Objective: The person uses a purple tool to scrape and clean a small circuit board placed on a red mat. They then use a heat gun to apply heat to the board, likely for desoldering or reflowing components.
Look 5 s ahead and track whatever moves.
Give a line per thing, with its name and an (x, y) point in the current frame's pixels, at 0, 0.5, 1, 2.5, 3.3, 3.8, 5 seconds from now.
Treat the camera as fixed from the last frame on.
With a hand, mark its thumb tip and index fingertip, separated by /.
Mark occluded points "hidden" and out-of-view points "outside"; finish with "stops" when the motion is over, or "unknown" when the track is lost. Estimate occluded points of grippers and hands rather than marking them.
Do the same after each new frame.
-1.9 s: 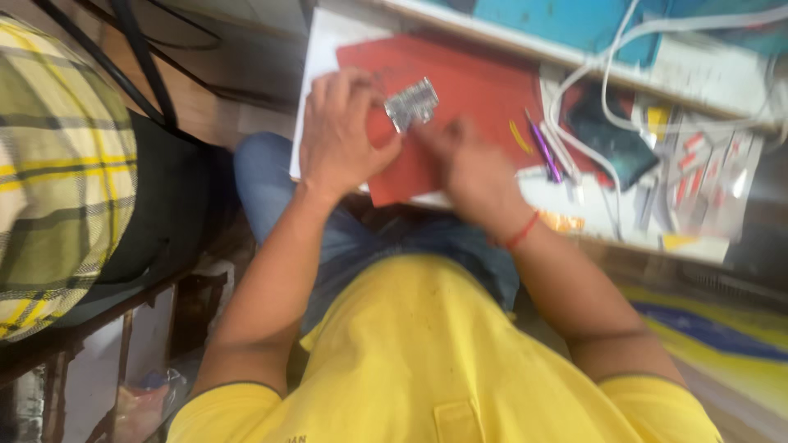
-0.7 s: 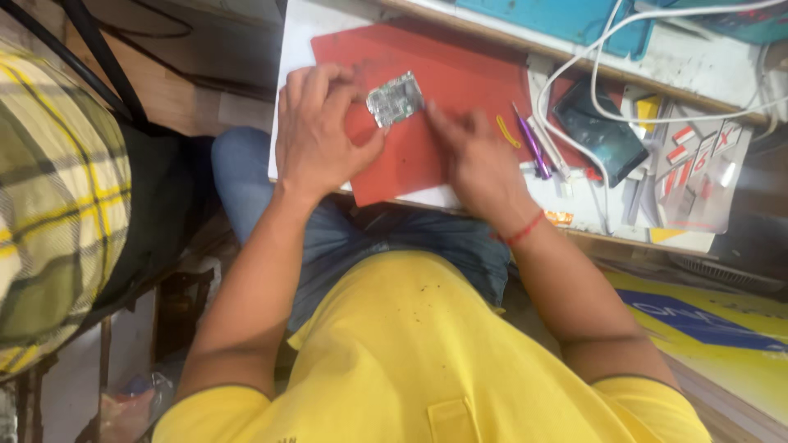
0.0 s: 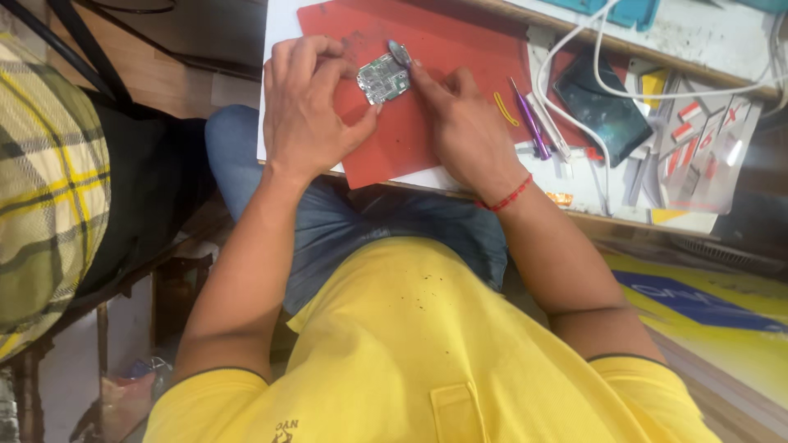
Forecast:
purple cleaning brush: (408, 64) (415, 102) (409, 91) (414, 99) (409, 88) (389, 103) (352, 95)
left hand: (374, 112)/(355, 81) (373, 114)/(352, 82) (370, 117)/(350, 86) (374, 120)/(350, 87) (382, 129)/(357, 87) (385, 131)/(367, 113) (336, 131)/(342, 102)
right hand: (453, 126)/(424, 81) (447, 133)/(419, 83) (452, 134)/(417, 93) (442, 129)/(410, 85) (439, 126)/(405, 85) (404, 126)/(392, 85) (395, 108)/(384, 59)

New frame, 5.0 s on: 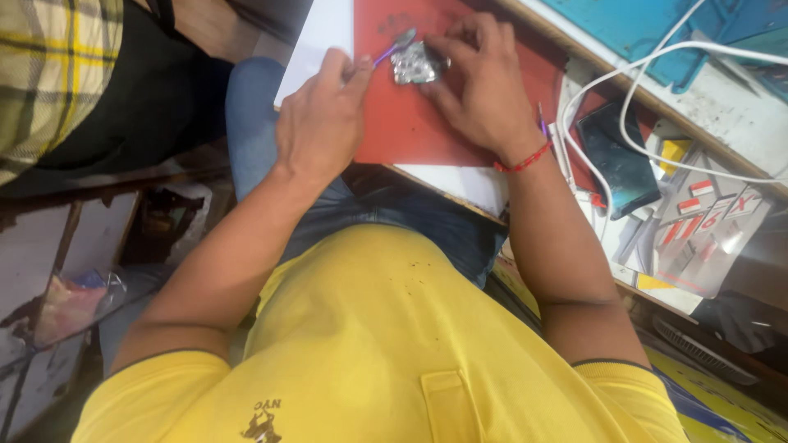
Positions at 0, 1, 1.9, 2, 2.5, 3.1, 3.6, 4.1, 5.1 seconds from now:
purple cleaning brush: (379, 59) (379, 79) (375, 96) (390, 101) (380, 102) (391, 97) (393, 94) (369, 69) (389, 88)
small circuit board: (416, 64) (417, 52) (421, 95) (418, 75) (417, 79) (417, 72) (413, 70) (421, 75) (410, 63)
left hand: (354, 92)/(367, 63) (364, 101)/(367, 83) (350, 129)/(371, 112) (356, 126)/(382, 105) (356, 117)/(381, 92) (374, 119)/(390, 97) (363, 113)/(386, 91) (334, 109)/(359, 81) (353, 109)/(378, 81)
right hand: (419, 84)/(421, 30) (429, 84)/(424, 25) (442, 111)/(443, 63) (439, 105)/(437, 59) (431, 99)/(431, 51) (426, 95)/(425, 45) (423, 94)/(425, 43) (427, 95)/(428, 47) (434, 85)/(432, 34)

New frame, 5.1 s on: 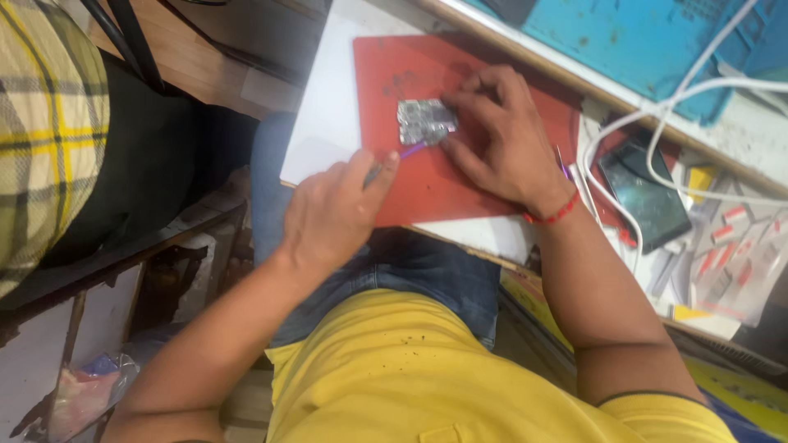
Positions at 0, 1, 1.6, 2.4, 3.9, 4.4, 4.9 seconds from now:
purple cleaning brush: (406, 153) (377, 133) (405, 161) (395, 149) (402, 156) (381, 119) (409, 170)
left hand: (371, 174)/(396, 147) (346, 170)/(371, 143) (375, 184)/(402, 161) (367, 175)/(390, 156) (371, 173)/(392, 151) (356, 157)/(374, 132) (378, 176)/(400, 162)
right hand: (451, 143)/(448, 96) (450, 152)/(452, 112) (446, 156)/(442, 108) (457, 141)/(457, 112) (456, 140)/(453, 108) (463, 140)/(459, 110) (465, 138)/(462, 109)

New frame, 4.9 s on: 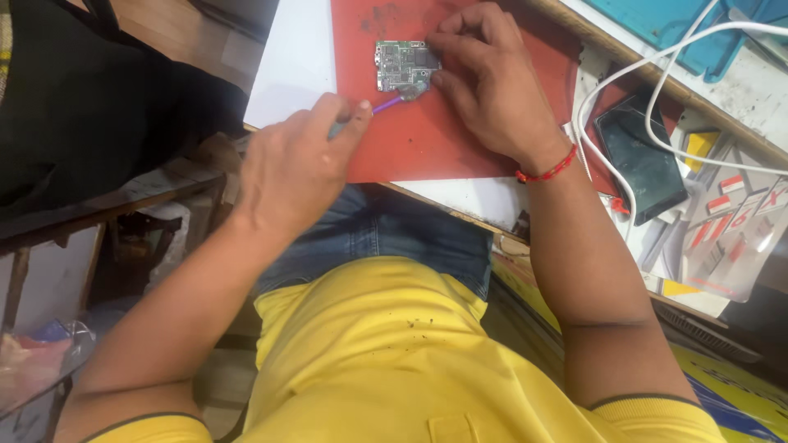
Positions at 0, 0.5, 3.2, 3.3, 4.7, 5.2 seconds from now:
purple cleaning brush: (380, 107) (384, 79) (431, 40) (412, 43) (413, 89) (413, 84)
small circuit board: (406, 65) (406, 56) (405, 35) (418, 19) (406, 55) (408, 60)
left hand: (346, 114)/(370, 97) (360, 102)/(357, 92) (392, 73)/(356, 21) (401, 86)/(361, 5) (385, 104)/(354, 57) (382, 101)/(366, 39)
right hand: (444, 77)/(439, 40) (440, 79)/(440, 41) (464, 121)/(441, 57) (455, 124)/(432, 51) (458, 141)/(427, 87) (439, 127)/(407, 63)

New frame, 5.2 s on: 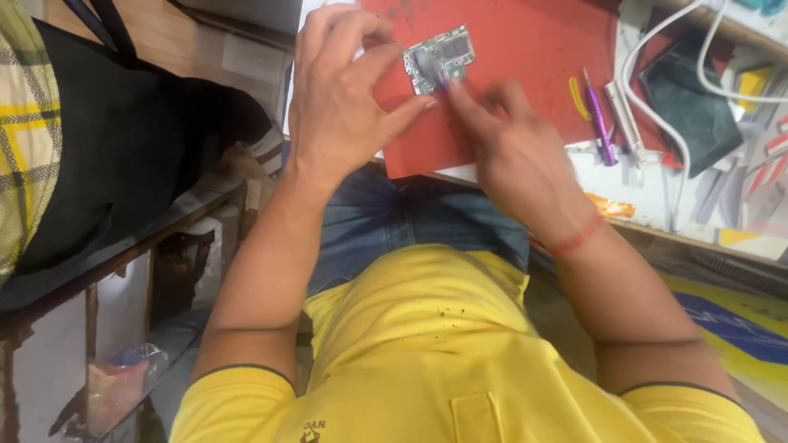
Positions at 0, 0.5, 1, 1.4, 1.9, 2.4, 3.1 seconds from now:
purple cleaning brush: (445, 81) (456, 65) (470, 31) (446, 75) (450, 70) (466, 53) (463, 86)
left hand: (416, 101)/(397, 44) (418, 99)/(400, 53) (416, 102)/(390, 62) (417, 99)/(388, 65) (417, 100)/(394, 65) stops
right hand: (473, 120)/(438, 62) (494, 121)/(469, 73) (496, 108)/(469, 62) (490, 121)/(458, 69) (493, 122)/(463, 71) (499, 121)/(470, 70) (502, 118)/(472, 64)

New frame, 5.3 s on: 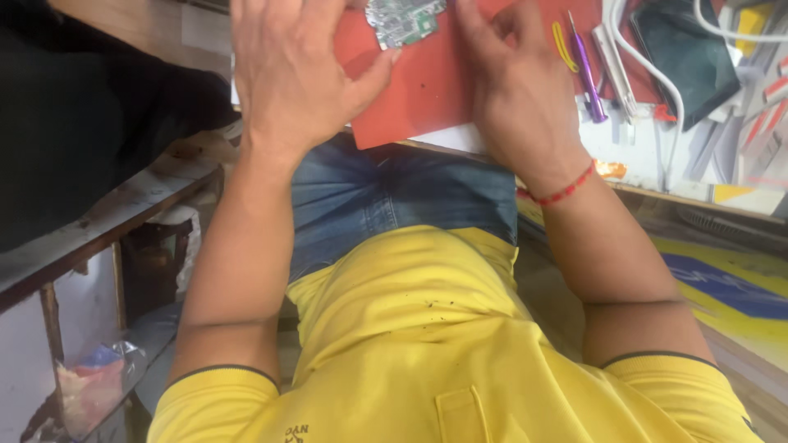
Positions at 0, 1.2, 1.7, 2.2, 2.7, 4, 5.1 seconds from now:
purple cleaning brush: hidden (431, 3) (445, 18) (445, 28) (440, 42) (446, 5) outside
small circuit board: (405, 17) (409, 17) (406, 17) (414, 25) (420, 23) (419, 3) (418, 12)
left hand: (383, 49)/(354, 7) (388, 65)/(365, 12) (389, 67)/(366, 1) (393, 71)/(371, 14) (398, 65)/(374, 7) (405, 69)/(373, 4) (404, 56)/(372, 8)
right hand: (492, 68)/(466, 8) (478, 78)/(435, 11) (491, 80)/(453, 18) (486, 91)/(453, 31) (479, 90)/(442, 30) (500, 80)/(463, 18) (509, 62)/outside

